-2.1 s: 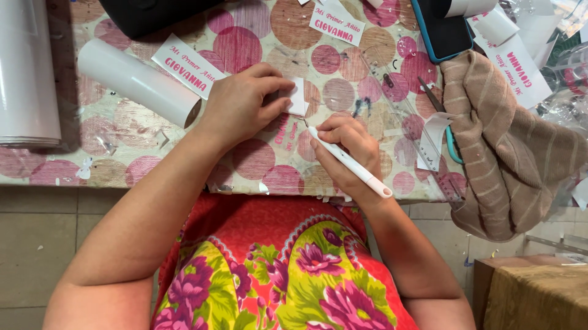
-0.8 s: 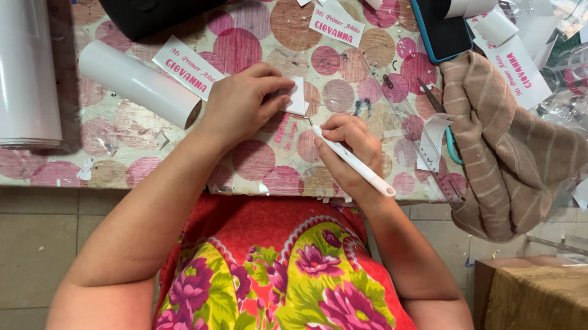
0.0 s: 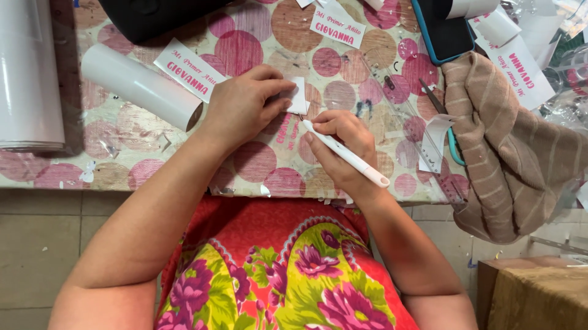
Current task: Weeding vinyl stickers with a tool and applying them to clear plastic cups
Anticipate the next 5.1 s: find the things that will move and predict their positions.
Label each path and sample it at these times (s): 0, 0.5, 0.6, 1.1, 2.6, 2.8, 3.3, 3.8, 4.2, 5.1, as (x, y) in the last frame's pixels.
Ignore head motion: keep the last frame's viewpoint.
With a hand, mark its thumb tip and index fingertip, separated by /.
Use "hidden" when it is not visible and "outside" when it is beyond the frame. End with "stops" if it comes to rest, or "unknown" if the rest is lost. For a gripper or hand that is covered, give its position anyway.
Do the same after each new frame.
white weeding hook tool: (344, 153) (342, 154) (342, 154) (342, 154) (354, 147) stops
white sticker backing paper: (297, 95) (296, 93) (296, 91) (295, 87) (293, 83) (293, 82) (292, 82) (293, 81) (291, 76) (292, 75)
left hand: (287, 102)/(293, 86) (287, 95)/(292, 82) (288, 92)/(291, 79) (291, 98)/(290, 76) (289, 95)/(287, 71) (288, 94)/(287, 71) (289, 94)/(287, 72) (287, 90)/(285, 68) (284, 84)/(281, 61) (287, 88)/(283, 62)
right hand: (308, 131)/(316, 129) (307, 135)/(317, 134) (307, 136)/(317, 135) (308, 135)/(317, 137) (318, 128)/(328, 127) stops

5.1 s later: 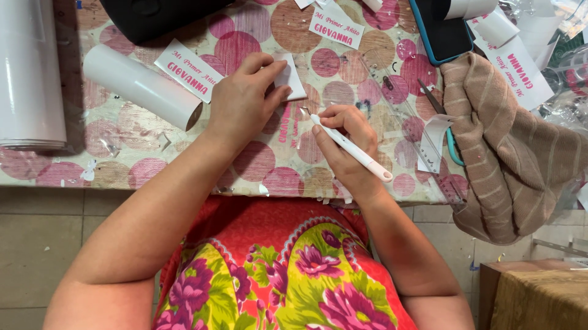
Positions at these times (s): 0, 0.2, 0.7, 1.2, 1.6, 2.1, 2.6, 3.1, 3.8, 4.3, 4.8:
left hand: (286, 89)/(282, 63) (286, 91)/(284, 63) (292, 101)/(296, 87) (291, 95)/(297, 84) (292, 90)/(295, 83) (293, 94)/(296, 83) (295, 100)/(300, 97) (293, 96)/(299, 88) stops

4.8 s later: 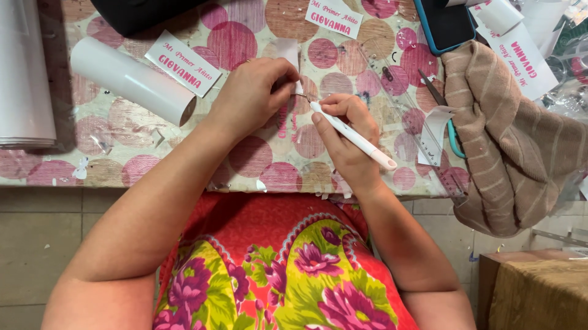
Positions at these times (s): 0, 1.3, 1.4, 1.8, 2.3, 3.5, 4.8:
white weeding hook tool: (351, 135) (349, 135) (349, 135) (354, 131) (364, 126) (366, 134) (366, 132)
white sticker backing paper: (288, 60) (283, 55) (282, 53) (259, 32) (225, 18) stops
left hand: (291, 87)/(295, 82) (289, 77)/(293, 74) (287, 74)/(292, 71) (273, 55)/(275, 52) (272, 119)/(283, 114) (275, 143)/(288, 120) (276, 142)/(288, 119)
right hand: (318, 116)/(327, 115) (315, 115)/(325, 116) (315, 115)/(324, 116) (319, 114)/(328, 113) (325, 111)/(333, 100) (317, 122)/(334, 119) (317, 120)/(334, 118)

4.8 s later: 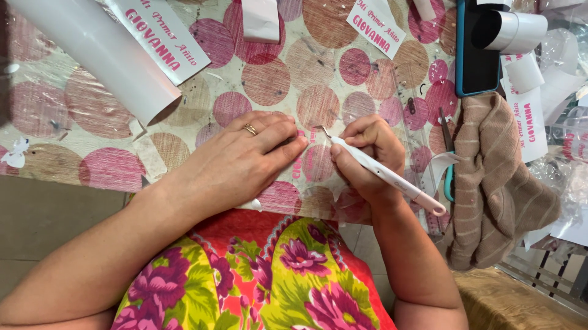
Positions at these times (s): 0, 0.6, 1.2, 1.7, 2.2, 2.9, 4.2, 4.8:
white weeding hook tool: (384, 174) (418, 167) (394, 112) stops
clear transfer tape with pink lettering: (307, 154) (318, 154) (310, 152) (348, 174) (363, 188) (359, 189) (467, 172) outside
left hand: (285, 164)/(304, 142) (294, 165)/(315, 137) (280, 171)/(322, 146) (293, 192)/(321, 161) (321, 216)/(313, 203) (341, 194)/(332, 135) (315, 224)/(311, 175) (319, 81)/(327, 8)
right hand: (333, 146)/(353, 150) (383, 124)/(405, 123) (362, 152)/(354, 128) (385, 169)/(384, 167) (405, 182)/(400, 180) (402, 176)/(400, 175) (495, 162)/(484, 164) outside

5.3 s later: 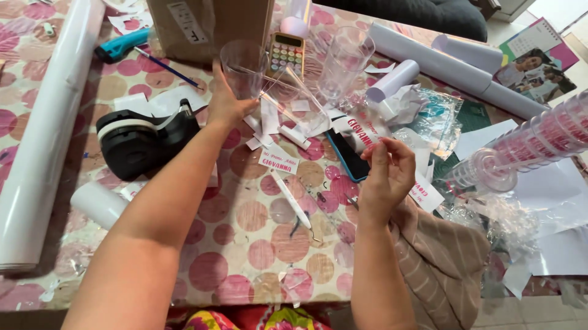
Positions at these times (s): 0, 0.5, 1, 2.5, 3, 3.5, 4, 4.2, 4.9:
clear transfer tape with pink lettering: (364, 130) (333, 153) (287, 187) (279, 180) hidden hidden hidden hidden hidden
clear plastic cup: (243, 73) (254, 134) (273, 184) (267, 177) (267, 165) (263, 171) (260, 169) (268, 175) (275, 181)
left hand: (258, 102)/(215, 58) (263, 143)/(227, 103) (239, 159)/(263, 141) (255, 170)/(257, 140) (276, 170)/(239, 132) (279, 170)/(245, 133) (277, 171)/(245, 133) (284, 175)/(253, 138) (285, 182)/(258, 148)
right hand: (380, 145)/(385, 143) (357, 155)/(359, 152) (307, 179)/(310, 177) (287, 193)/(296, 156) (292, 178)/(300, 145) (296, 172)/(291, 147) (298, 176)/(290, 150) (298, 175)/(292, 149) (287, 179)/(276, 155)

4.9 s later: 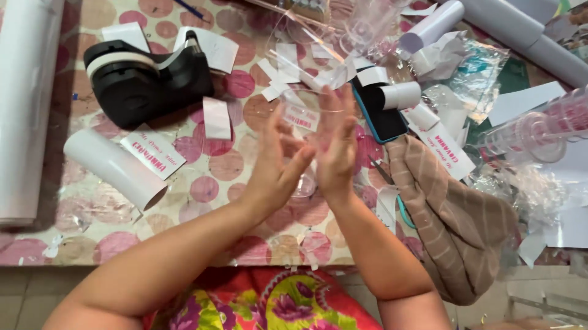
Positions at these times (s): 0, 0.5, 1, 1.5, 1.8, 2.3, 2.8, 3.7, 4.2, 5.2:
clear plastic cup: (307, 142) (296, 140) (295, 137) (294, 141) (294, 135) (294, 137) (292, 138) (296, 141) (294, 140) (287, 134)
left hand: (309, 143)/(276, 98) (300, 142)/(266, 98) (301, 136)/(266, 87) (294, 134)/(271, 95) (296, 136)/(268, 91) (298, 139)/(269, 94) (296, 137)/(267, 94) (280, 125)/(276, 101) (272, 122)/(280, 102) (254, 114)/(282, 101)
right hand: (310, 138)/(296, 109) (336, 132)/(321, 99) (320, 134)/(318, 97) (315, 143)/(321, 147) (315, 139)/(323, 143) (318, 137)/(321, 142) (317, 138)/(318, 140) (318, 141)/(316, 142) (321, 146)/(318, 148) (317, 152)/(316, 155)

